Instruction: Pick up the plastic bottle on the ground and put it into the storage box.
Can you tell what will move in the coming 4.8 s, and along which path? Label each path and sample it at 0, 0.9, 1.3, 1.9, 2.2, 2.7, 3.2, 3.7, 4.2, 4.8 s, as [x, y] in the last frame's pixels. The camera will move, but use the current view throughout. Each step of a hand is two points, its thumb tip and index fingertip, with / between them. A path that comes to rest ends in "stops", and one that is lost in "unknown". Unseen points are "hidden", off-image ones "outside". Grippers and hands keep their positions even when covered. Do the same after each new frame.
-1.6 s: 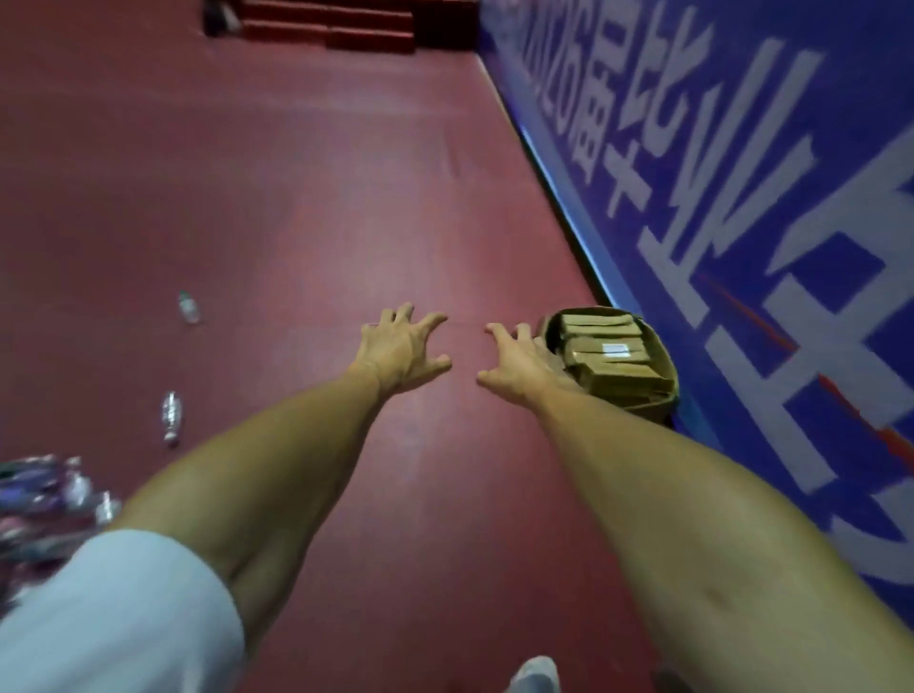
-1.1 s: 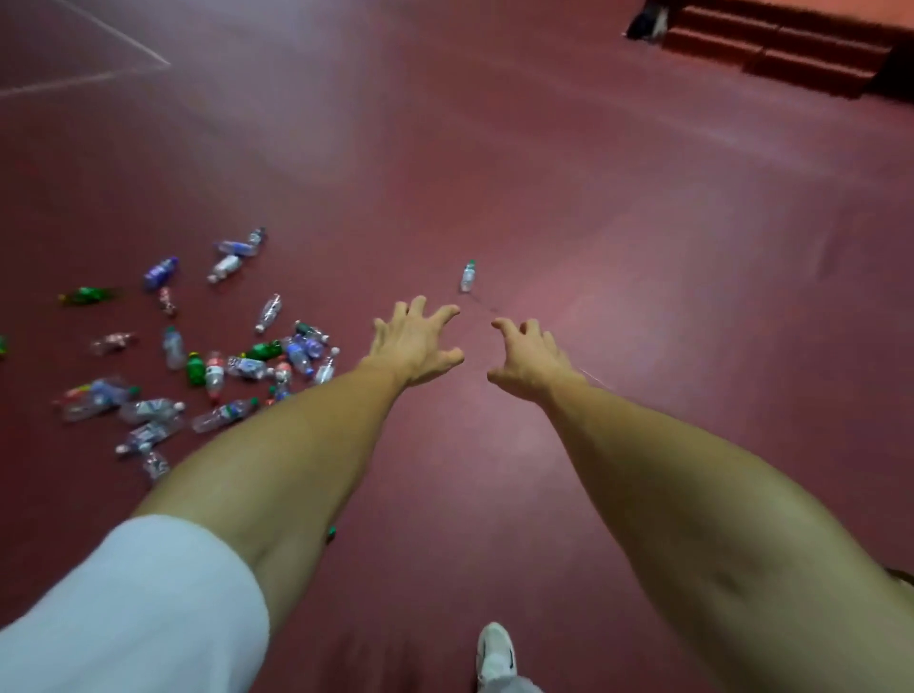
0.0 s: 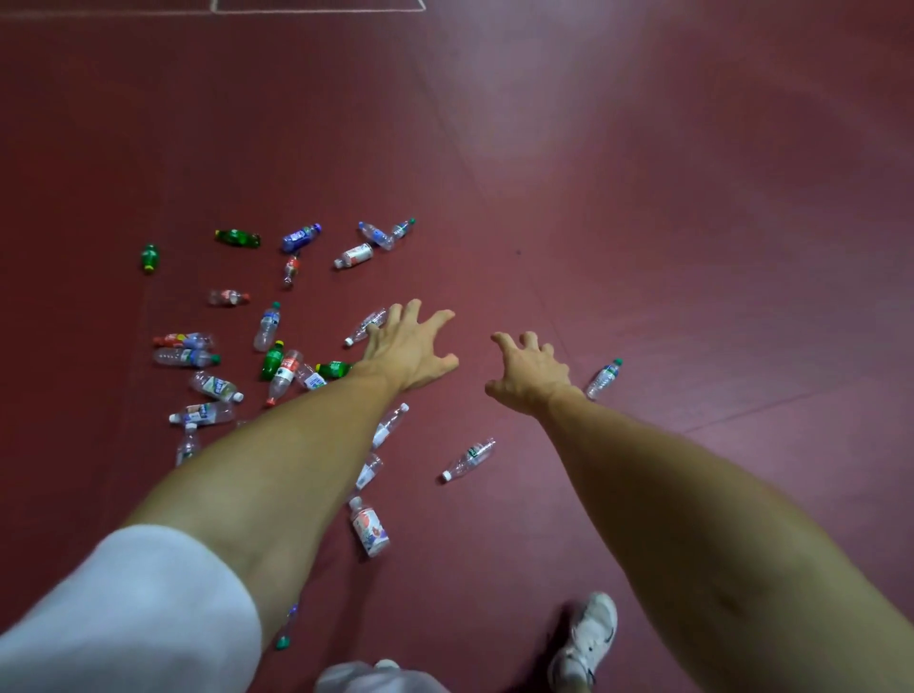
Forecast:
clear bottle with green cap and blue-green label: [603, 379] [603, 379] [603, 379] [603, 379] [603, 379] [600, 373] [524, 399] [514, 408] [523, 405] [530, 402]
clear bottle with white cap and dark green label: [468, 459] [468, 459] [468, 459] [468, 459] [468, 459] [468, 459] [468, 459] [479, 445] [492, 431] [508, 416]
left hand: [450, 355]/[447, 309] [577, 241]/[566, 211] [593, 251]/[577, 226] [573, 352]/[558, 334] [566, 384]/[555, 367] [551, 403]/[541, 386] [516, 432]/[500, 418] [503, 451]/[496, 437] [512, 437]/[488, 424] [519, 430]/[502, 407]
right hand: [488, 385]/[496, 333] [602, 259]/[598, 231] [614, 262]/[605, 239] [586, 351]/[580, 334] [579, 385]/[576, 369] [584, 389]/[580, 383] [526, 419]/[518, 410] [525, 430]/[507, 410] [526, 421]/[511, 401] [532, 413]/[519, 393]

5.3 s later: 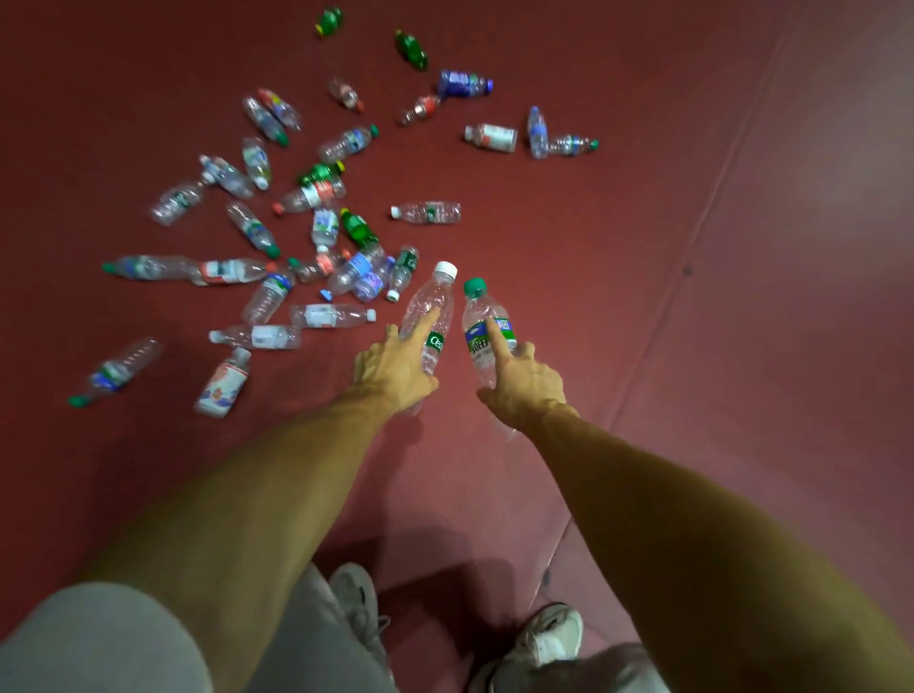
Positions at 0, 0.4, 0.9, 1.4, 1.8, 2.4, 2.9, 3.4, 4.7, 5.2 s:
clear bottle with white cap and dark green label: [427, 333] outside hidden hidden hidden hidden hidden hidden hidden hidden
left hand: [433, 379]/[434, 302] [120, 193]/[64, 1] unknown
right hand: [483, 386]/[493, 315] [252, 173]/outside unknown

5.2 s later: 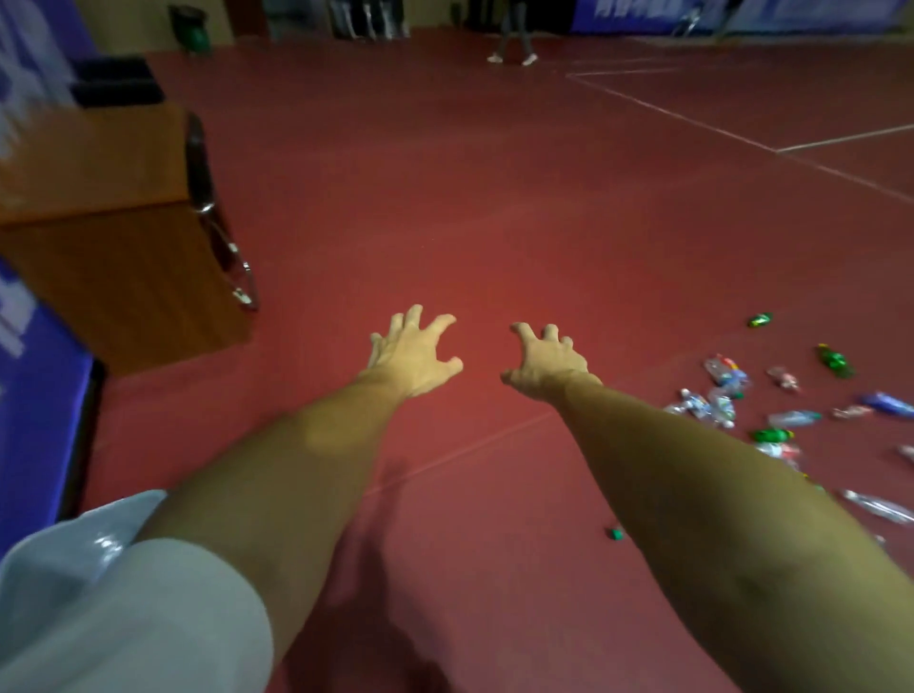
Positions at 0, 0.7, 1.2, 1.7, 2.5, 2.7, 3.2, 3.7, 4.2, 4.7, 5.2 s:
clear bottle with green cap and blue-green label: [618, 533] [618, 533] [618, 533] [618, 533] [618, 533] [618, 533] [633, 542] [635, 543] [636, 545] [636, 547] [682, 516]
bottle with white cap and white-orange picture label: hidden [720, 576] [720, 576] [720, 576] [720, 576] [720, 576] [708, 560] [702, 559] [704, 555] [704, 555] [760, 499]
left hand: [456, 360]/[450, 316] [772, 358]/[775, 329] [828, 357]/[831, 335] [792, 425]/[784, 405] [668, 532]/[668, 512] [658, 536]/[663, 515] [663, 536]/[676, 522] [663, 541]/[679, 523] [675, 546]/[678, 525] [669, 546]/[678, 525] [724, 505]/[726, 479]
right hand: [501, 373]/[514, 325] [801, 380]/[830, 357] [857, 373]/[881, 364] [814, 450]/[823, 435] [688, 542]/[699, 526] [697, 550]/[710, 534] [696, 561]/[708, 541] [687, 564]/[702, 539] [688, 562]/[706, 544] [690, 561]/[707, 546] [743, 506]/[756, 484]

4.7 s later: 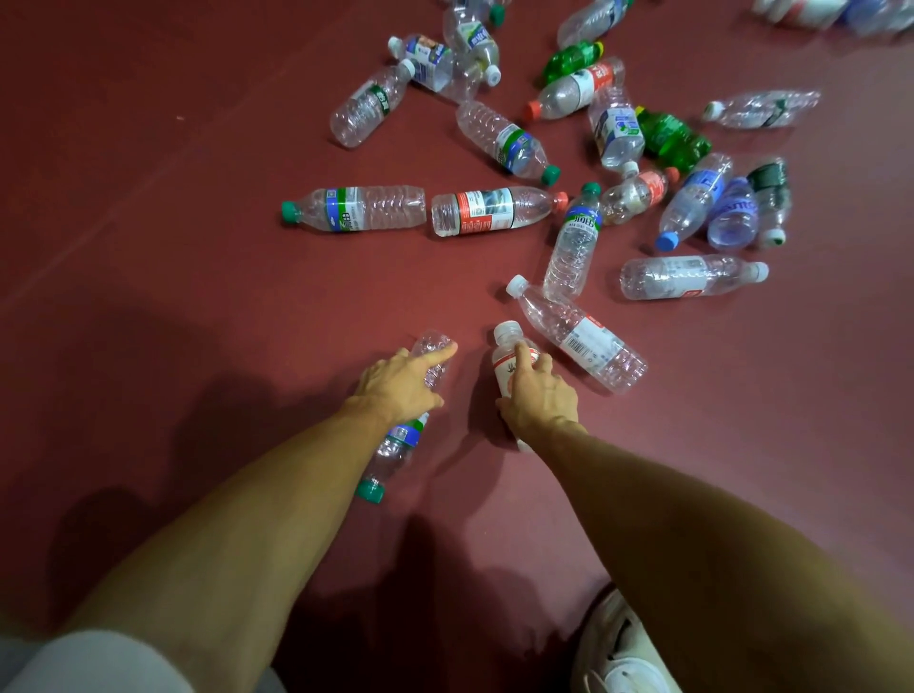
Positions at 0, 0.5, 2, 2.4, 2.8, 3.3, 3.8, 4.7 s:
clear bottle with green cap and blue-green label: [408, 416] [392, 274] hidden hidden hidden hidden hidden hidden
bottle with white cap and white-orange picture label: [517, 381] [580, 153] hidden hidden hidden hidden hidden hidden
left hand: [445, 399]/[451, 340] [470, 229]/[454, 114] unknown
right hand: [499, 403]/[522, 349] [544, 189]/[567, 67] unknown

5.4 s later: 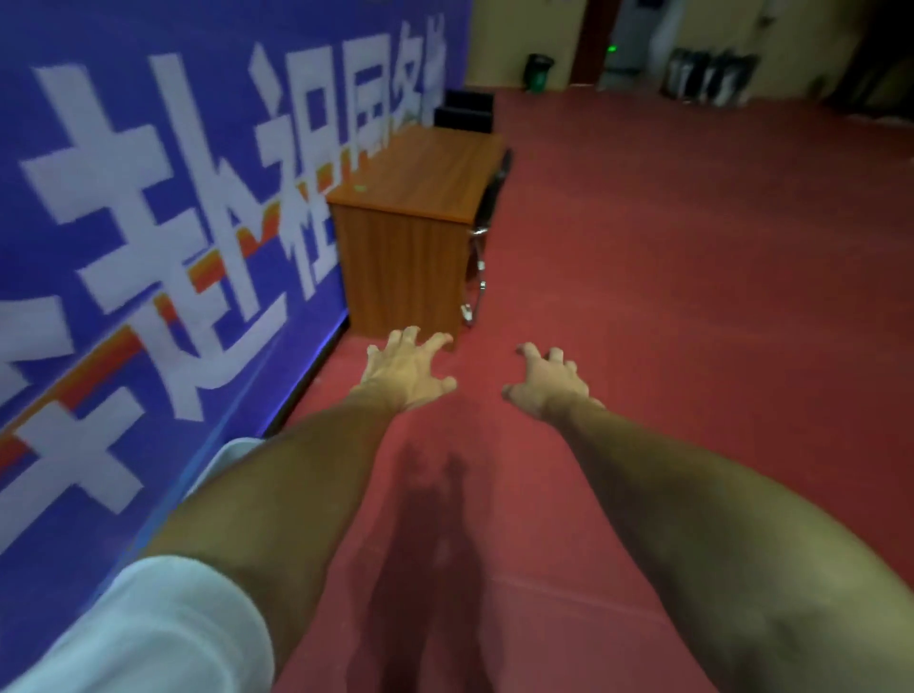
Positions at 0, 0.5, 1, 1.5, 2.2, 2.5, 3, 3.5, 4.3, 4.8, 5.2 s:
left hand: [454, 381]/[447, 337] outside outside outside outside outside outside outside outside outside outside
right hand: [501, 385]/[518, 347] outside outside outside outside outside outside outside outside outside outside

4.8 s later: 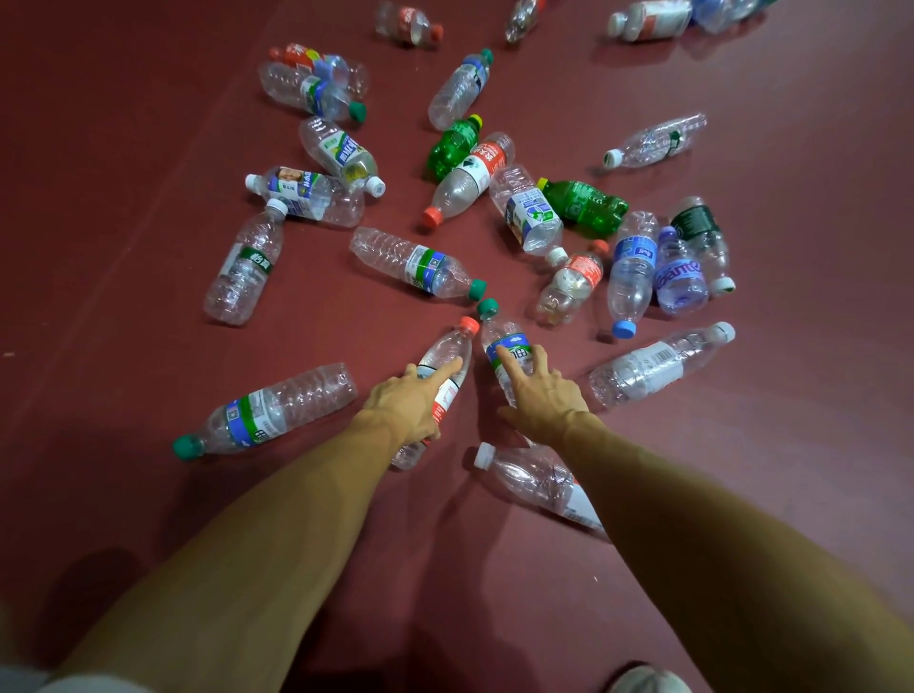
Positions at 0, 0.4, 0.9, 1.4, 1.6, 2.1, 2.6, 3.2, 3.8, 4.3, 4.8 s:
clear bottle with red cap and red-white label: [436, 390] [436, 390] [269, 126] hidden hidden hidden hidden hidden hidden hidden hidden
clear bottle with green cap and blue-green label: [513, 372] [514, 362] [514, 19] hidden hidden hidden hidden hidden hidden hidden hidden
left hand: [437, 434]/[457, 357] [437, 428]/[454, 357] [251, 190]/outside unknown
right hand: [501, 410]/[502, 344] [506, 395]/[502, 333] [493, 126]/outside unknown

